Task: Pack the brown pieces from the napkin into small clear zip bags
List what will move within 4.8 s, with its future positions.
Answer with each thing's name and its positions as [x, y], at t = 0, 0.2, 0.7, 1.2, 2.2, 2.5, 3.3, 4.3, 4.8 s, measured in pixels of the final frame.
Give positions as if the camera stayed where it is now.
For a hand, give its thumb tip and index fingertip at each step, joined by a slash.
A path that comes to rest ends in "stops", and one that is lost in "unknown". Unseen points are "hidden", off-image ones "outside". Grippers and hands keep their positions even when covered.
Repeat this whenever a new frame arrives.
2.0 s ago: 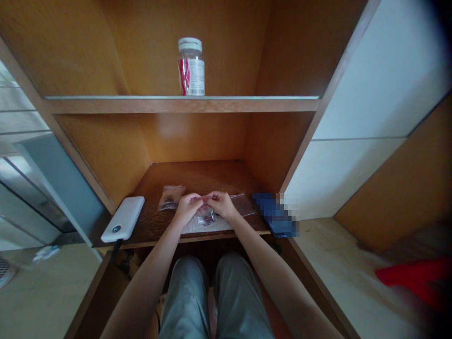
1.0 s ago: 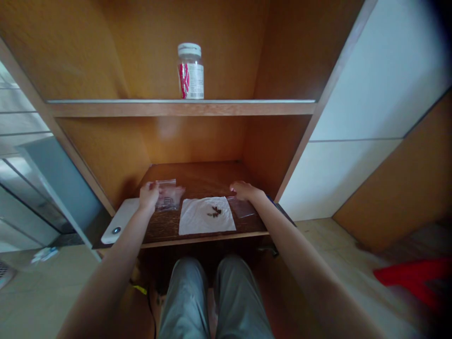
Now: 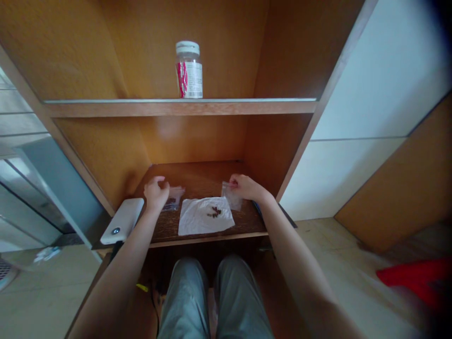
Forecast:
small clear zip bag: [232, 195] [213, 191] [199, 203] [197, 208] [195, 210] [194, 210] [196, 208] [202, 204] [201, 205]
left hand: [168, 183]/[166, 180] [191, 186]/[187, 180] [190, 203]/[197, 207] [197, 200]/[196, 204] [194, 207]/[191, 213] [192, 205]/[189, 211] [204, 213]/[202, 203] [204, 212]/[201, 195] [204, 211]/[200, 196]
right hand: [229, 188]/[230, 188] [214, 187]/[217, 189] [200, 204]/[204, 203] [197, 216]/[193, 211] [200, 208]/[197, 213] [199, 210]/[197, 209] [204, 204]/[202, 202] [216, 210]/[218, 211] [204, 196]/[204, 199]

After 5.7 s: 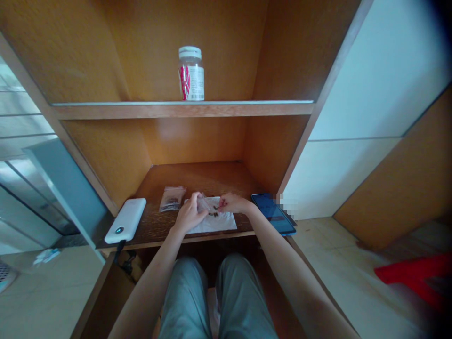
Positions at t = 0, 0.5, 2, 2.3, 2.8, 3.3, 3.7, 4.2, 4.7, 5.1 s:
right hand: [219, 211]/[221, 209] [211, 197]/[205, 198] [217, 206]/[216, 207] [208, 198]/[206, 199] [214, 215]/[218, 217] [216, 205]/[217, 209] [207, 197]/[206, 199] [214, 218]/[216, 219] [213, 214]/[211, 208] [214, 197]/[211, 197]

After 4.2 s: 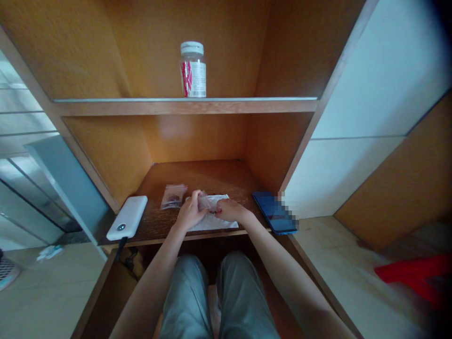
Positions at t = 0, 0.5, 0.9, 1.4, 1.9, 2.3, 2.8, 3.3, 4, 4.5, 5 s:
small brown pieces: hidden hidden hidden hidden hidden hidden [201, 209] [205, 213] [206, 214] [206, 216] [207, 218]
left hand: [205, 210]/[204, 194] [205, 210]/[203, 194] [207, 209]/[204, 195] [204, 208]/[203, 194] [204, 209]/[202, 193] [207, 208]/[199, 191] [202, 197]/[198, 197] [198, 193]/[199, 196] [200, 197]/[201, 197] [202, 200]/[202, 200] [203, 201]/[203, 201]
right hand: [215, 216]/[218, 217] [214, 212]/[212, 206] [215, 195]/[212, 195] [212, 213]/[211, 213] [213, 197]/[211, 196] [205, 200]/[205, 202] [206, 193]/[204, 192] [208, 194]/[207, 197] [207, 195]/[207, 198] [204, 198]/[205, 200] [206, 199]/[206, 201]

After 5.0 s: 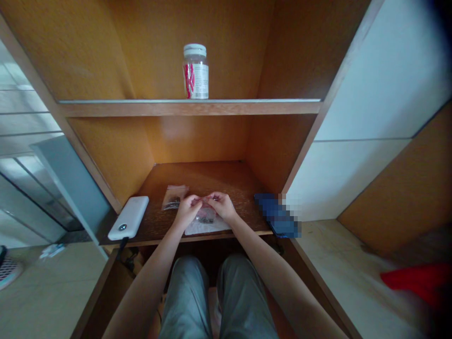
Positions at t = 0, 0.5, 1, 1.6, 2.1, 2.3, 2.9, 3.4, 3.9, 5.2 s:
small clear zip bag: [205, 210] [206, 207] [206, 197] [176, 195] [176, 195] [176, 195] [176, 195] [177, 195] [180, 189] [194, 203]
small brown pieces: [208, 219] [208, 215] [206, 206] [176, 203] [175, 202] [175, 202] [175, 202] [176, 201] [177, 199] hidden
left hand: [204, 202]/[204, 202] [200, 198]/[201, 199] [200, 199]/[200, 192] [174, 194]/[174, 190] [165, 192]/[165, 190] [163, 195]/[163, 193] [169, 196]/[169, 194] [169, 195]/[169, 192] [171, 189]/[171, 183] [193, 195]/[194, 198]
right hand: [207, 200]/[207, 202] [210, 195]/[211, 198] [216, 189]/[213, 195] [208, 199]/[205, 197] [225, 184]/[222, 184] [229, 186]/[227, 187] [229, 190]/[226, 191] [228, 189]/[226, 191] [229, 188]/[226, 188] [196, 202]/[190, 202]

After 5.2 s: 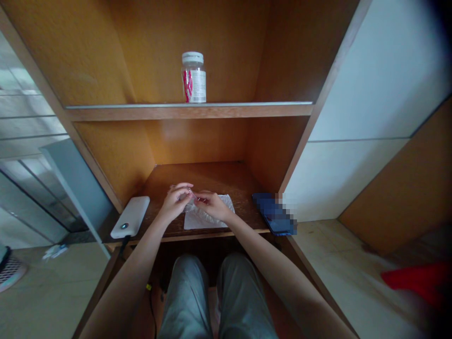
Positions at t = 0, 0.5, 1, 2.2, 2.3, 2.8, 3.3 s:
left hand: [193, 194]/[193, 198] [194, 199]/[192, 201] [191, 196]/[192, 200] [185, 199]/[189, 193] [188, 197]/[190, 188] [206, 211]/[203, 195] [210, 212]/[208, 198]
right hand: [195, 202]/[189, 201] [197, 200]/[195, 204] [198, 201]/[195, 198] [204, 201]/[210, 206] [205, 201]/[211, 206] [204, 204]/[201, 202] [205, 207]/[197, 207]

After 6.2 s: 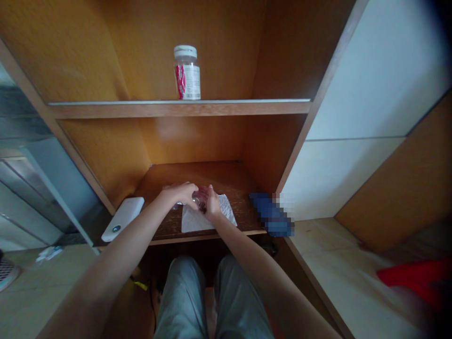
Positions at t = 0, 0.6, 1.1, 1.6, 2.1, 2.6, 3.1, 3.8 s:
small clear zip bag: [200, 196] [199, 185] [200, 200] stops
left hand: [198, 208]/[198, 199] [203, 190]/[199, 184] [197, 189]/[198, 192] [191, 189]/[195, 193] [196, 193]/[197, 197] [198, 194]/[198, 198] [198, 194]/[198, 195] [194, 192]/[195, 194]
right hand: [210, 185]/[200, 188] [208, 183]/[206, 185] [205, 188]/[205, 194] [206, 190]/[205, 196] [205, 192]/[204, 196] [204, 194]/[202, 196] [206, 192]/[204, 196] [208, 190]/[206, 195]

